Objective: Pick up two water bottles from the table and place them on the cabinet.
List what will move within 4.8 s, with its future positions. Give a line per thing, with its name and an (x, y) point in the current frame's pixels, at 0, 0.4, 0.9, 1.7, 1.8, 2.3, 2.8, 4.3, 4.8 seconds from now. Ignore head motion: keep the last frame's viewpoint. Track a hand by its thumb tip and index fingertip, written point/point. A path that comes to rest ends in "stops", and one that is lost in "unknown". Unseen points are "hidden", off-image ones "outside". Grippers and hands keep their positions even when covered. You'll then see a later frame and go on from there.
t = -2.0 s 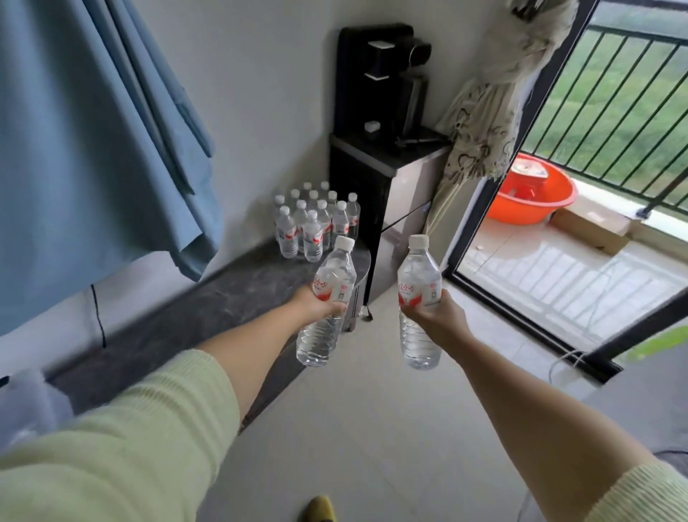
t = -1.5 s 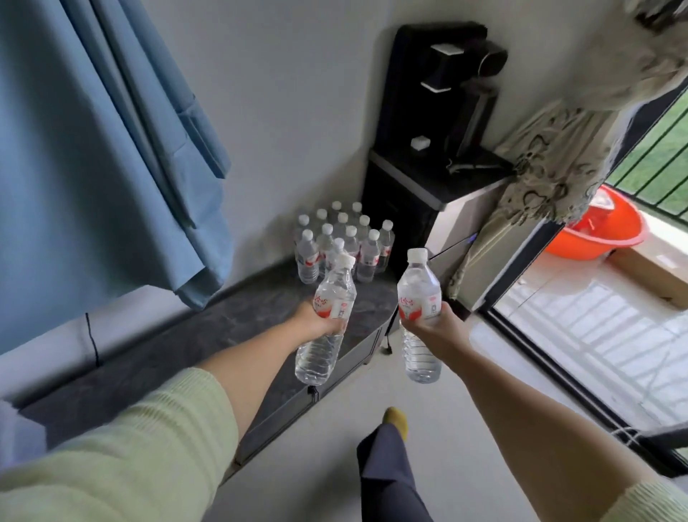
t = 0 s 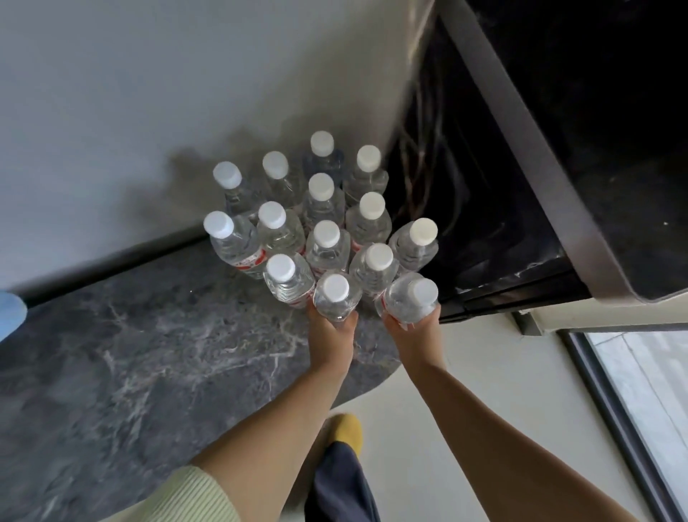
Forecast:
clear water bottle with red label: (335, 298) (333, 300) (326, 332) (326, 332) (326, 332) hidden hidden hidden hidden
clear water bottle with red label: (409, 299) (410, 304) (398, 335) (398, 335) (398, 335) hidden hidden hidden hidden
left hand: (355, 311)/(323, 293) (343, 317)/(308, 292) outside/(2, 170) unknown
right hand: (381, 312)/(417, 295) (386, 303)/(445, 274) (161, 194)/(283, 56) unknown

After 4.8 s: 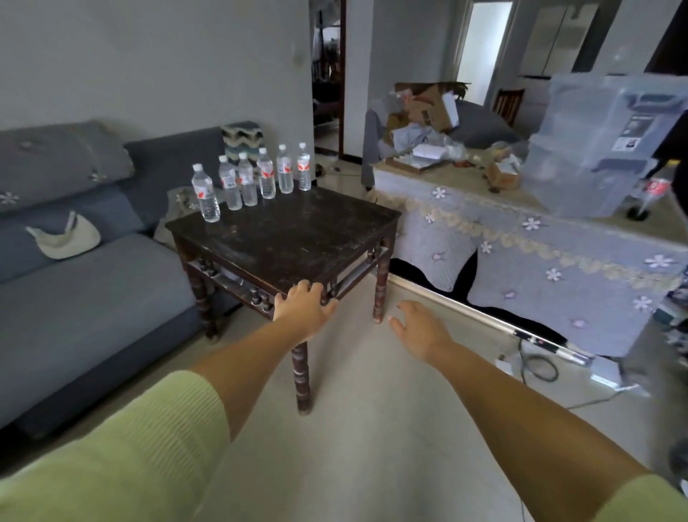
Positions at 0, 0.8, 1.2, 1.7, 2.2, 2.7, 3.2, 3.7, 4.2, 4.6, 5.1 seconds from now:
clear water bottle with red label: (205, 194) (205, 194) (205, 194) (205, 194) (205, 194) (204, 193) (203, 195) (233, 204) (273, 214) (338, 203) (451, 219)
clear water bottle with red label: (230, 183) (230, 183) (230, 183) (230, 183) (230, 183) (228, 182) (226, 194) (246, 204) (301, 210) (369, 207) (493, 241)
left hand: (335, 299)/(320, 288) (346, 214)/(331, 211) (331, 203)/(318, 203) (271, 190)/(259, 193) (247, 208)/(233, 213) (217, 191)/(188, 192) (216, 197)/(200, 196) (245, 203)/(229, 204) (282, 210)/(269, 214) (347, 202)/(336, 202) (465, 215)/(455, 222)
right hand: (391, 316)/(397, 308) (371, 210)/(372, 207) (360, 200)/(361, 198) (296, 185)/(296, 184) (259, 197)/(255, 196) (219, 177)/(227, 164) (224, 197)/(231, 190) (247, 207)/(248, 197) (297, 210)/(302, 205) (361, 204)/(372, 203) (478, 232)/(496, 235)

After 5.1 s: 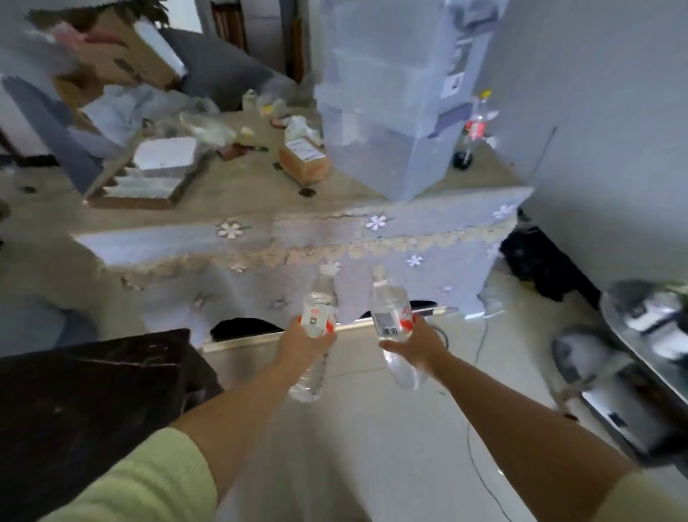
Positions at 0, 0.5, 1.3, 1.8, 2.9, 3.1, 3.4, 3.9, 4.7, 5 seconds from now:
clear water bottle with red label: (315, 334) (542, 376) outside hidden hidden hidden hidden hidden hidden hidden
clear water bottle with red label: (394, 327) (642, 462) outside hidden hidden hidden hidden hidden hidden hidden
left hand: (340, 326)/(322, 330) (563, 399)/(541, 377) outside unknown
right hand: (378, 345)/(399, 322) (606, 454)/(653, 465) outside unknown

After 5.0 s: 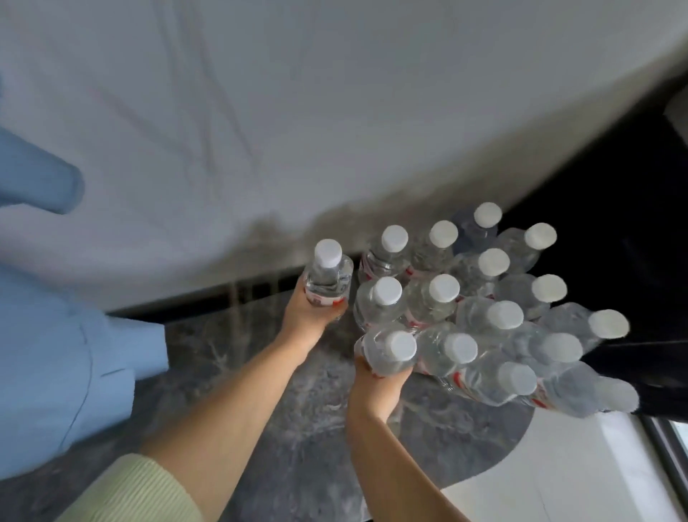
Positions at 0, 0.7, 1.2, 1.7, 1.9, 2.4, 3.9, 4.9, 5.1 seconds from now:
clear water bottle with red label: (327, 280) (335, 295) (338, 313) (338, 313) (338, 313) (338, 313) hidden hidden hidden
clear water bottle with red label: (385, 350) (385, 348) (386, 369) (386, 369) (386, 369) (386, 369) hidden hidden hidden
left hand: (350, 307)/(330, 275) (349, 335)/(315, 293) (373, 290)/(323, 192) unknown
right hand: (367, 350)/(387, 339) (361, 354)/(402, 349) (438, 365)/(518, 301) unknown

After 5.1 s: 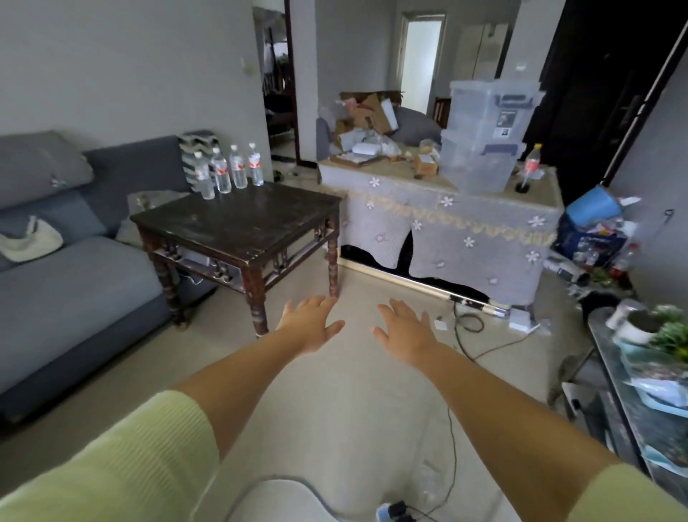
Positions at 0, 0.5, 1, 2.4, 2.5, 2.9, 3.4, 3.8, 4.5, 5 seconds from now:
clear water bottle with red label: (204, 176) (204, 176) (204, 176) (204, 176) (204, 176) (204, 176) (200, 176) (210, 180) (233, 191) (259, 192)
clear water bottle with red label: (221, 171) (221, 171) (221, 171) (221, 171) (221, 171) (221, 171) (215, 172) (222, 174) (253, 180) (283, 188)
left hand: (341, 319)/(334, 296) (303, 274)/(297, 261) (309, 213)/(301, 207) (247, 178)/(236, 178) (241, 177)/(230, 178) (222, 178)/(205, 177) (210, 179)/(197, 178) (218, 179)/(205, 181) (242, 190)/(231, 193) (266, 193)/(256, 194)
right hand: (376, 324)/(380, 302) (330, 272)/(334, 259) (331, 211)/(334, 205) (261, 171)/(259, 168) (253, 169)/(251, 166) (226, 174)/(225, 167) (211, 176)/(214, 170) (220, 178)/(220, 171) (248, 183)/(251, 175) (276, 188)/(283, 184)

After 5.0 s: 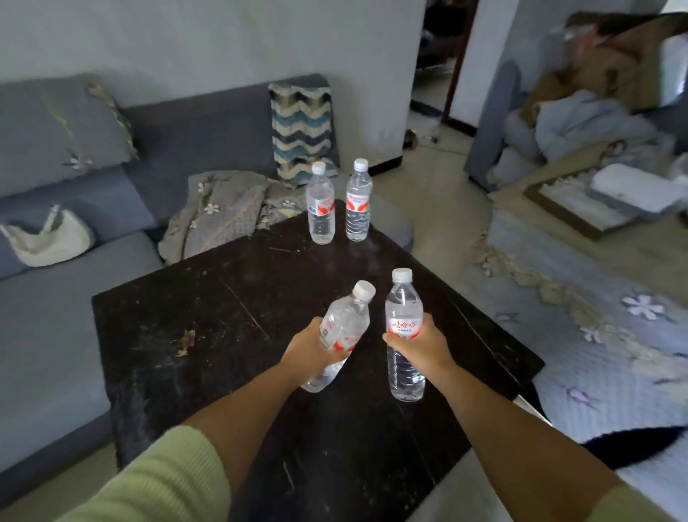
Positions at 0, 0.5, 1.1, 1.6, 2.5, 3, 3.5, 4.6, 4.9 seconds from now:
clear water bottle with red label: (339, 336) (528, 408) outside hidden hidden hidden hidden hidden hidden
clear water bottle with red label: (404, 335) (662, 491) outside hidden hidden hidden hidden hidden hidden
left hand: (353, 349)/(332, 328) (552, 434)/(517, 402) outside unknown
right hand: (384, 337)/(406, 316) (631, 477)/(670, 476) outside unknown

